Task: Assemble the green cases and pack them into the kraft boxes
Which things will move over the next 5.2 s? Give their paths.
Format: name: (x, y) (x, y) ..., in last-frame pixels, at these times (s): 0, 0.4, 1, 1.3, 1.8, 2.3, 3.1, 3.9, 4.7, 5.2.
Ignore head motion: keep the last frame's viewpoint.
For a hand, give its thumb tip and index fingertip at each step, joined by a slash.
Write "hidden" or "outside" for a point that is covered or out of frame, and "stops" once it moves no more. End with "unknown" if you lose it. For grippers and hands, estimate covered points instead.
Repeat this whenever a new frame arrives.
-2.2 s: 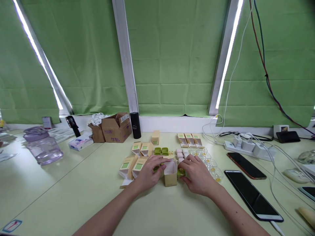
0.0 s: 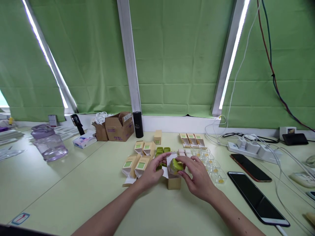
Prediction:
clear case with green lid: (176, 166) (174, 170) (173, 173) (173, 173) (173, 175) (175, 175) (175, 175) (175, 175) hidden hidden
left hand: (163, 174)/(171, 154) (162, 175)/(171, 155) (162, 174)/(171, 155) (163, 174)/(171, 154) (164, 173)/(171, 154) (164, 173)/(172, 155) (173, 169)/(172, 156) (172, 172)/(171, 157) stops
right hand: (182, 170)/(176, 161) (181, 175)/(177, 167) (180, 171)/(175, 174) (179, 170)/(175, 172) (178, 171)/(174, 174) (185, 163)/(180, 164) (184, 163)/(182, 158) (182, 167)/(182, 157) (177, 168)/(178, 158) (176, 169)/(178, 158)

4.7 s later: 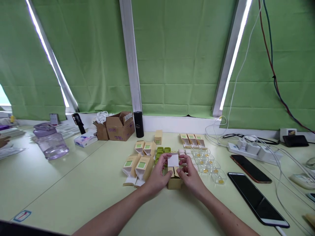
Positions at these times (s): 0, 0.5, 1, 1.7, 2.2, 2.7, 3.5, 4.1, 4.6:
left hand: (172, 173)/(172, 157) (173, 172)/(171, 158) (173, 172)/(173, 167) (172, 172)/(173, 170) (173, 168)/(173, 168) (173, 170)/(173, 168) (171, 175)/(174, 168) (171, 168)/(173, 164) (167, 168)/(171, 164)
right hand: (177, 168)/(179, 158) (176, 169)/(178, 158) (177, 169)/(178, 159) (179, 172)/(177, 169) (181, 176)/(178, 175) (182, 177)/(179, 178) (181, 179)/(181, 184) (188, 171)/(183, 167) (188, 178)/(179, 167)

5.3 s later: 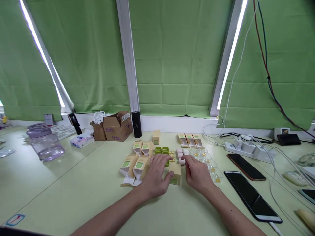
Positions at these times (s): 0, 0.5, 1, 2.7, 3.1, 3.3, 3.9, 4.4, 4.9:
small kraft box: (175, 174) (177, 175) (170, 136) hidden (165, 134) (165, 132) (163, 136) stops
left hand: (171, 173)/(173, 162) (173, 179)/(183, 168) (167, 138)/(173, 129) unknown
right hand: (191, 169)/(183, 161) (191, 167)/(183, 158) (189, 170)/(180, 160) (185, 175)/(176, 163) (185, 175)/(175, 163) (185, 175)/(175, 163) (179, 175)/(173, 170) (175, 178)/(172, 176) (175, 178)/(172, 176)

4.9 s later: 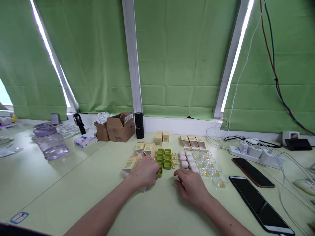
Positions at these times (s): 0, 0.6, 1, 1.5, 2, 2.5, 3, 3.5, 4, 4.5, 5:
green case lid: (160, 172) (169, 175) (172, 173) (173, 171) (174, 170) (175, 168) stops
left hand: (154, 176)/(154, 178) (165, 178)/(163, 181) (171, 178)/(168, 180) (172, 176)/(170, 180) (172, 175)/(171, 177) (169, 172)/(173, 164) (171, 169)/(172, 162) (172, 166)/(172, 165) (170, 166)/(172, 168) (170, 169)/(172, 168) (171, 169)/(173, 160)
right hand: (178, 181)/(175, 179) (179, 180)/(175, 173) (179, 180)/(174, 169) (180, 178)/(175, 168) (180, 176)/(176, 166) (181, 173)/(178, 164) (182, 170)/(179, 163) (180, 173)/(178, 159) (179, 173)/(178, 161) (179, 171)/(178, 161) (179, 170)/(177, 162)

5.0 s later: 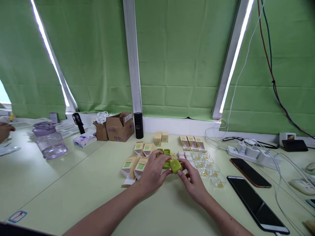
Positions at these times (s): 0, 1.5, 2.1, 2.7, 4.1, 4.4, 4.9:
green case lid: (175, 166) (168, 159) (168, 160) (171, 163) (174, 168) stops
small gold pull ring: hidden (173, 167) (175, 172) (181, 163) (177, 168) (176, 169) hidden
left hand: (170, 169)/(172, 160) (167, 166)/(166, 153) (168, 167)/(167, 153) (171, 171)/(171, 158) (172, 175)/(176, 162) (173, 176)/(177, 163) (174, 177)/(177, 164)
right hand: (178, 170)/(176, 162) (179, 177)/(172, 172) (180, 171)/(174, 169) (184, 161)/(182, 166) (181, 169)/(176, 167) (181, 169)/(177, 169) (180, 169)/(177, 171)

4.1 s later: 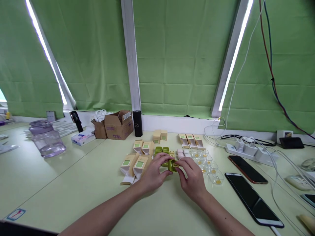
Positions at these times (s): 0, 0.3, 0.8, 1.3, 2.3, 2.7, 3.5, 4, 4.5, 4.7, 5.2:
left hand: (171, 172)/(174, 160) (172, 173)/(175, 161) (173, 174)/(176, 161) (173, 174)/(176, 162) (169, 164)/(170, 160) (172, 164)/(170, 165) (174, 164)/(170, 167) (174, 163)/(170, 167) (173, 163)/(169, 166) (173, 162)/(169, 166) (167, 161)/(166, 160)
right hand: (180, 167)/(175, 164) (179, 166)/(175, 166) (178, 167)/(175, 168) (177, 167)/(174, 169) (179, 169)/(176, 156) (178, 170)/(174, 158) (179, 170)/(174, 159) (179, 170)/(175, 159) stops

